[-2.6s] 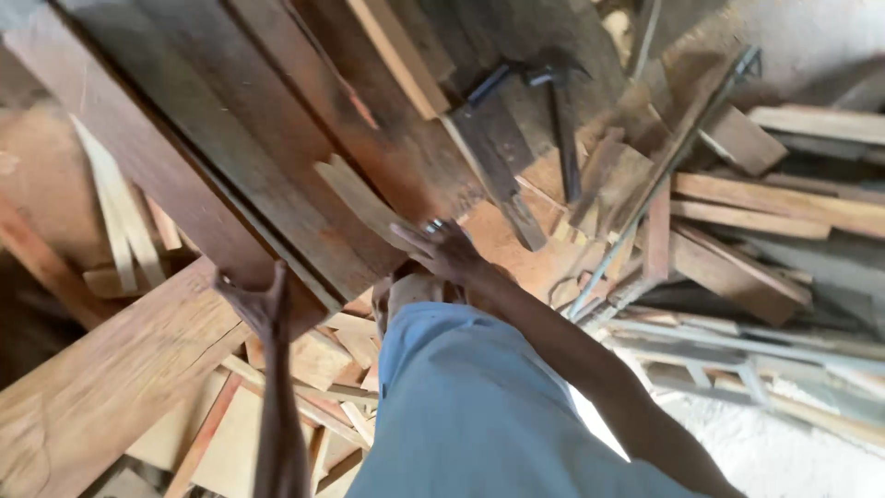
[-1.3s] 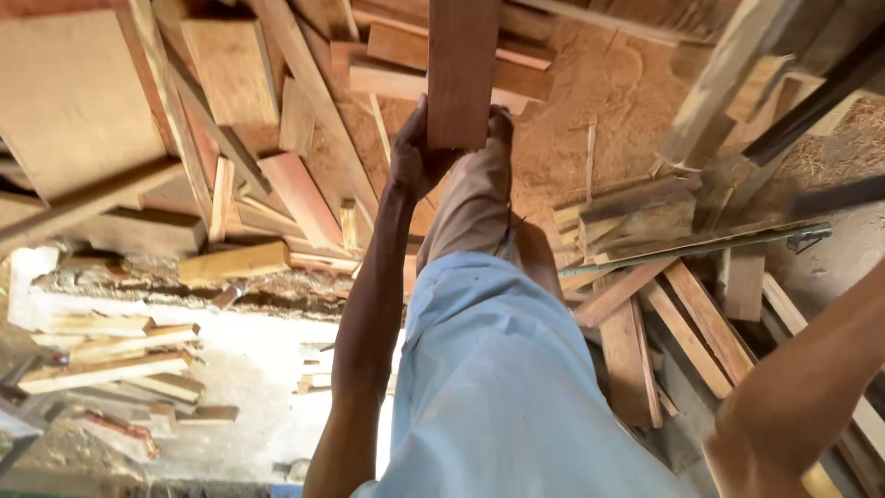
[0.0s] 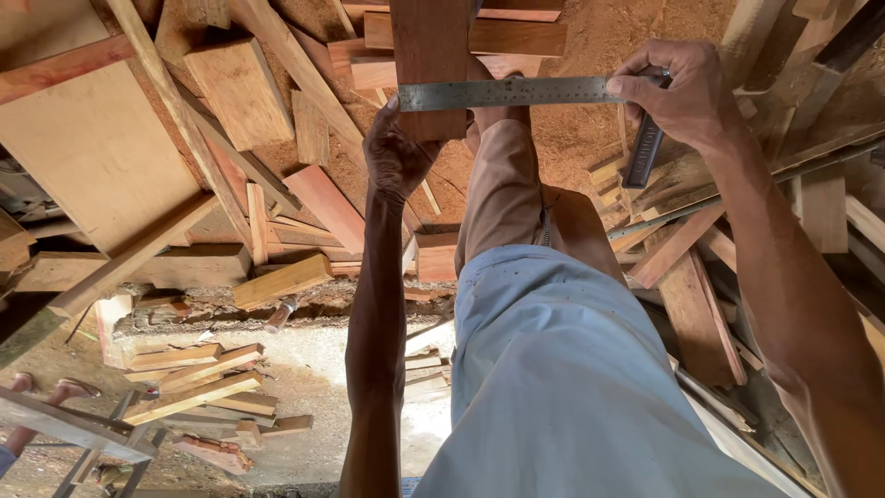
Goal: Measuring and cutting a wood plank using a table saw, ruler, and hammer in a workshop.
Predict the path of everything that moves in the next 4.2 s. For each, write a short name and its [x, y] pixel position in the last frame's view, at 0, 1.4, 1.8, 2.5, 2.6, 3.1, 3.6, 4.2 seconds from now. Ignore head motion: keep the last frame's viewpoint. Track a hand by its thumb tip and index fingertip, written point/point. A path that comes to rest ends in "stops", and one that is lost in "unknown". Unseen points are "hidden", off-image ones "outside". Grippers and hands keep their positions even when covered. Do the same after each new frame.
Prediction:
reddish-brown wood plank: [431, 58] outside outside stops
steel try square ruler with black handle: [560, 91] outside stops
black claw hammer: [850, 39] [850, 39] [855, 23] [613, 181] [619, 170] [612, 109] [608, 104] [605, 106]
wooden saw fence with long rail: [754, 41] [754, 41] [754, 41] [806, 46] [808, 45] outside outside outside
left hand: [392, 99]/[428, 81] [481, 100]/[473, 73] [740, 14]/[806, 9] [697, 36]/[727, 5] [691, 39]/[729, 2] [678, 45]/[719, 3] [685, 38]/outside [678, 40]/[719, 4]
right hand: [613, 81]/[617, 81] [723, 13]/outside [832, 55]/[865, 53] [618, 210]/[633, 199] [625, 193]/[647, 173] [611, 134]/[638, 109] [610, 128]/[639, 102] [602, 127]/[628, 100]

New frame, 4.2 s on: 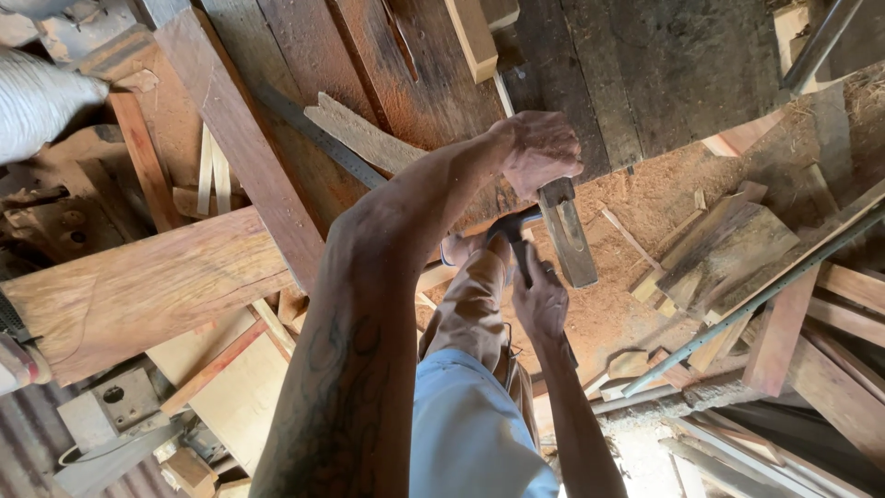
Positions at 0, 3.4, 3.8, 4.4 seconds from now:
black claw hammer: [519, 249] hidden hidden outside
wooden saw fence with long rail: [483, 55] hidden hidden [471, 10]
right hand: [513, 271]/[527, 244] outside outside [635, 63]/[668, 54]

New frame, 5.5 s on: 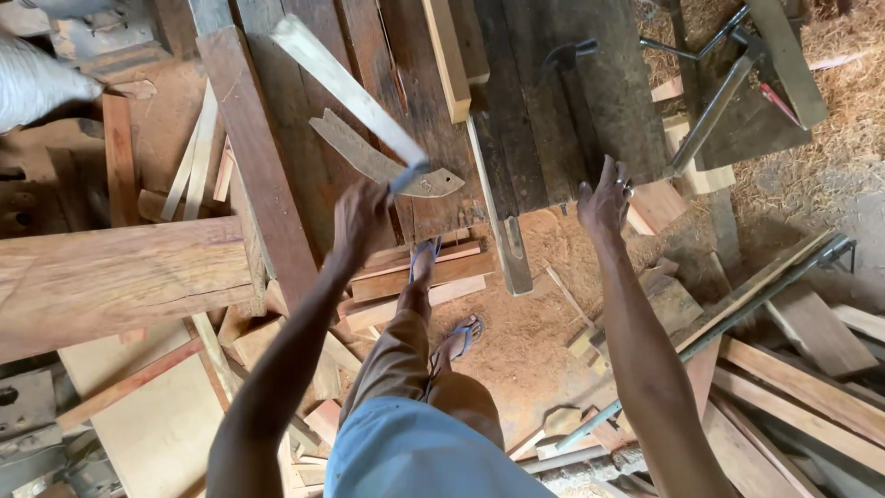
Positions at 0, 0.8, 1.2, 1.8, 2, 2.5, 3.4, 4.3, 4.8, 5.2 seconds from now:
reddish-brown wood plank: [260, 173] [260, 173] [260, 173] [276, 243] [282, 327] [327, 382] [356, 344] [333, 380] hidden hidden
brown wood plank with small knot holes: [436, 274] [436, 274] [436, 274] [436, 274] [436, 274] [436, 274] [399, 257] [301, 477] [437, 388] [413, 324]
steel try square ruler with black handle: [362, 104] [431, 71] [439, 66] [563, 125] hidden hidden hidden [523, 124] stops
curved wooden push stick: [376, 166] [376, 166] [376, 166] [376, 166] [376, 166] [376, 166] [376, 166] [376, 166] [376, 166] [304, 177]
left hand: [385, 198]/[387, 193] [402, 120]/[408, 113] [395, 159]/[401, 151] [316, 284]/[246, 274] [318, 364]/[284, 365] [382, 436]/[363, 454] [405, 349]/[397, 345] [409, 357]/[399, 332] [432, 188]/[421, 156] [359, 221]/[357, 193]
right hand: [582, 186]/[611, 155] [588, 182]/[621, 156] [584, 194]/[615, 169] [592, 122]/[598, 117] [586, 144]/[587, 137] [473, 323]/[479, 301] [496, 230]/[515, 218] [427, 414]/[441, 364] [529, 375]/[538, 378] [504, 353]/[514, 362]

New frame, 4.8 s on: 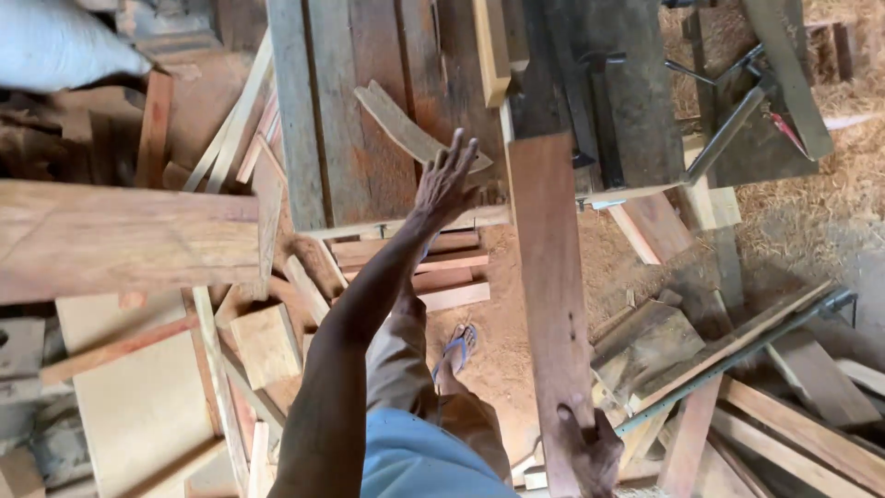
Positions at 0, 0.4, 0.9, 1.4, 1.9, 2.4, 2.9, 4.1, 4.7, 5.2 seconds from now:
brown wood plank with small knot holes: [556, 304] [511, 286] [478, 216] [482, 214] [482, 208] [481, 204] [482, 199] [482, 205] [462, 256] [413, 247]
steel try square ruler with black handle: [570, 111] [570, 111] [570, 111] [570, 111] [570, 111] [570, 111] [570, 111] [570, 111] [570, 111] [578, 168]
curved wooden push stick: [412, 140] [338, 151] [333, 145] stops
left hand: [475, 183]/[466, 149] [387, 212]/[391, 182] [467, 183]/[450, 163] [471, 176]/[452, 158] [469, 170]/[452, 152] [470, 167]/[452, 149] [470, 161]/[452, 144] [470, 173]/[452, 156] [450, 280]/[442, 288] [397, 281]/[389, 298]
right hand: [559, 414]/[569, 421] [531, 385]/[540, 398] [491, 309]/[496, 320] [500, 306]/[508, 294] [500, 299]/[505, 287] [500, 292]/[505, 282] [499, 286]/[505, 276] [501, 305]/[507, 296] [596, 194]/[616, 181] [613, 153]/[634, 141]

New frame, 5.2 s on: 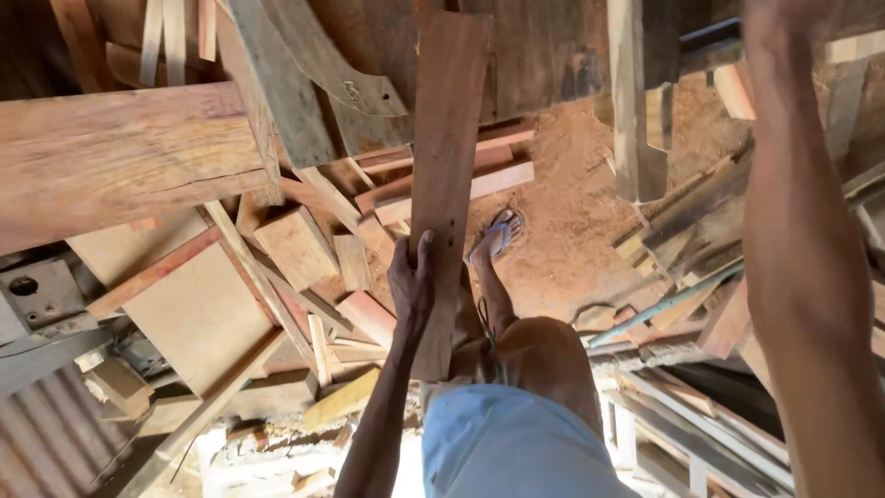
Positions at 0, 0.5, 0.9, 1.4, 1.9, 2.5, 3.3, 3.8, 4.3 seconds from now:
brown wood plank with small knot holes: [442, 191] [455, 213] [413, 246] outside outside outside outside outside outside
steel try square ruler with black handle: [712, 39] [772, 55] outside outside outside hidden hidden outside outside
left hand: [428, 238]/[422, 256] [498, 96]/[404, 20] [442, 127]/[377, 7] outside/[471, 335] outside/[712, 381] outside outside outside outside/[722, 344]
right hand: outside [778, 96]/[806, 81] [818, 205]/[838, 175] outside outside outside outside outside outside

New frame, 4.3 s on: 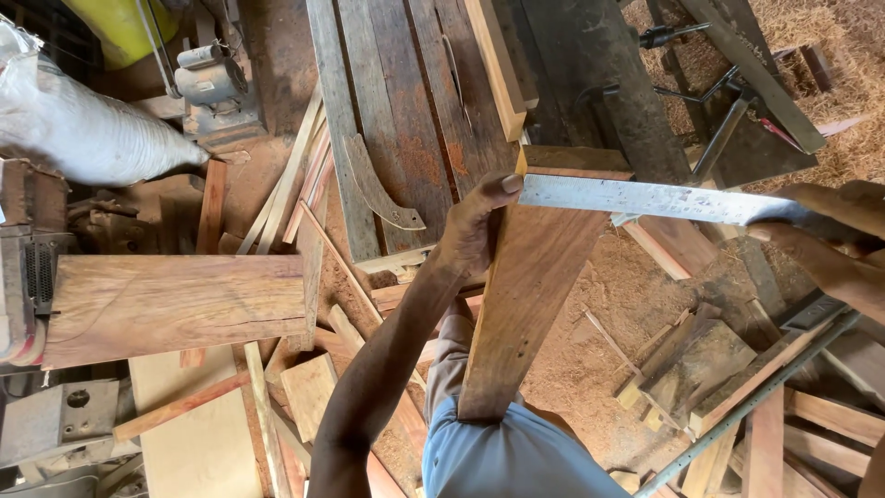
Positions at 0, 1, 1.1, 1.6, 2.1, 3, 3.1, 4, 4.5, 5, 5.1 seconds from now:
brown wood plank with small knot holes: [528, 288] [465, 216] [467, 238] [490, 240] [515, 225] [510, 203] [509, 201] [511, 195] [512, 189] [510, 177] [509, 170]
steel try square ruler with black handle: [671, 202] [681, 42] [628, 85] [586, 128] stops
left hand: [509, 189]/[537, 182] [460, 241]/[466, 229] [468, 227]/[468, 216] [473, 216]/[459, 207] [500, 198]/[483, 190] [498, 184]/[483, 178] [498, 181]/[483, 176] [500, 173]/[483, 168] [498, 166]/[483, 162] [498, 164]/[483, 159] [503, 173]/[488, 167]
right hand: [775, 233]/[768, 216] [682, 81]/[689, 80] [634, 110]/[641, 115] [628, 284]/[621, 286] [556, 345]/[552, 355] [549, 319]/[542, 332] [548, 316]/[541, 329] [549, 304]/[543, 318] [548, 297]/[543, 311] [546, 287]/[542, 306] [543, 285]/[541, 306]

